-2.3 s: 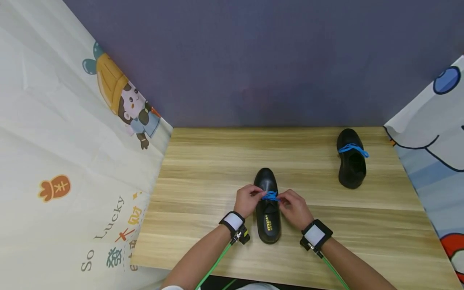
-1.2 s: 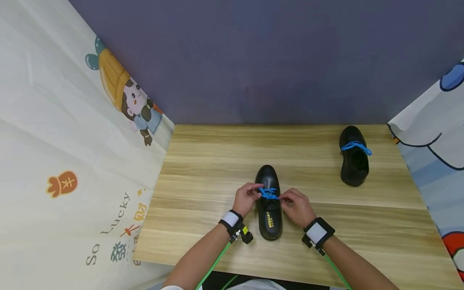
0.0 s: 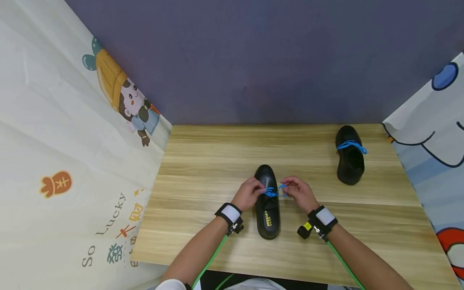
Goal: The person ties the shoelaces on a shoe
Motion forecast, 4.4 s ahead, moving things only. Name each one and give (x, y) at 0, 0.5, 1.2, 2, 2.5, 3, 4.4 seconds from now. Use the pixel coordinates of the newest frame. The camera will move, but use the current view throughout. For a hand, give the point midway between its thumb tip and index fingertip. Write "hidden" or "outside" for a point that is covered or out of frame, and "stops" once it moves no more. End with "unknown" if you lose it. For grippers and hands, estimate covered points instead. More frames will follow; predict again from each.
left hand: (269, 192) (270, 194) (250, 171) (260, 185) (247, 186) (259, 199) (249, 194)
right hand: (286, 186) (291, 180) (271, 196) (281, 185) (296, 185) (282, 197) (288, 202)

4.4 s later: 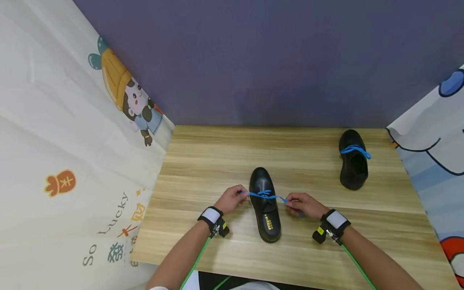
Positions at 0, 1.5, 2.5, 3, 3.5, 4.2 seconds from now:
left hand: (251, 196) (262, 185) (266, 188) (265, 190) stops
right hand: (290, 206) (273, 186) (268, 190) (267, 193) (269, 194) (266, 197)

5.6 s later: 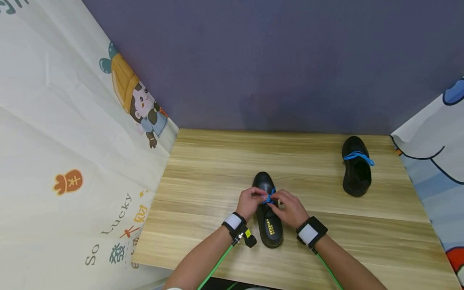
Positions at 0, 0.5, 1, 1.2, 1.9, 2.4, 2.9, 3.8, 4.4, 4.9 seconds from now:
left hand: (270, 196) (270, 195) (270, 198) (269, 198) (264, 197) (261, 196) (265, 202) (264, 204) stops
right hand: (273, 204) (273, 203) (276, 204) (277, 204) (281, 206) (281, 210) (276, 210) (279, 208) stops

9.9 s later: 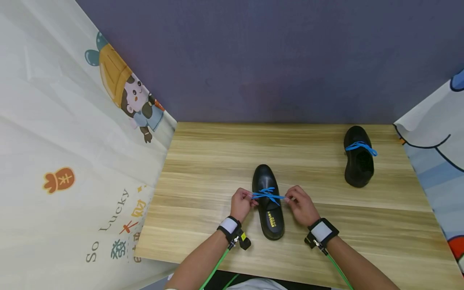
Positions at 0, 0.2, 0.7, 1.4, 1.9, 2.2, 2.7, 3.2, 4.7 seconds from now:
left hand: (254, 196) (254, 192) (251, 193) (261, 182) (271, 192) (271, 191) (267, 187) (263, 184) (267, 196)
right hand: (289, 200) (292, 196) (295, 195) (287, 195) (277, 203) (279, 200) (281, 199) (285, 203) (282, 202)

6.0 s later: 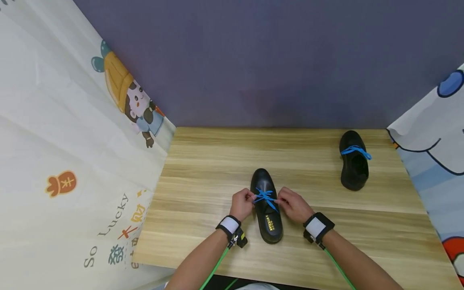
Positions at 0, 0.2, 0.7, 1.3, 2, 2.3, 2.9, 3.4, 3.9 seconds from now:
blue shoelace: (265, 197) (266, 197) (265, 197) (264, 197) (264, 197) (264, 198) (265, 198) (271, 190) (275, 189)
black leather shoe: (267, 206) (267, 206) (267, 206) (267, 206) (267, 206) (267, 206) (267, 206) (267, 206) (271, 197)
left hand: (258, 199) (259, 200) (256, 199) (255, 199) (255, 199) (253, 200) (252, 199) (262, 188) (288, 197)
right hand: (280, 204) (279, 206) (280, 207) (281, 204) (280, 203) (282, 204) (285, 202) (287, 192) (309, 175)

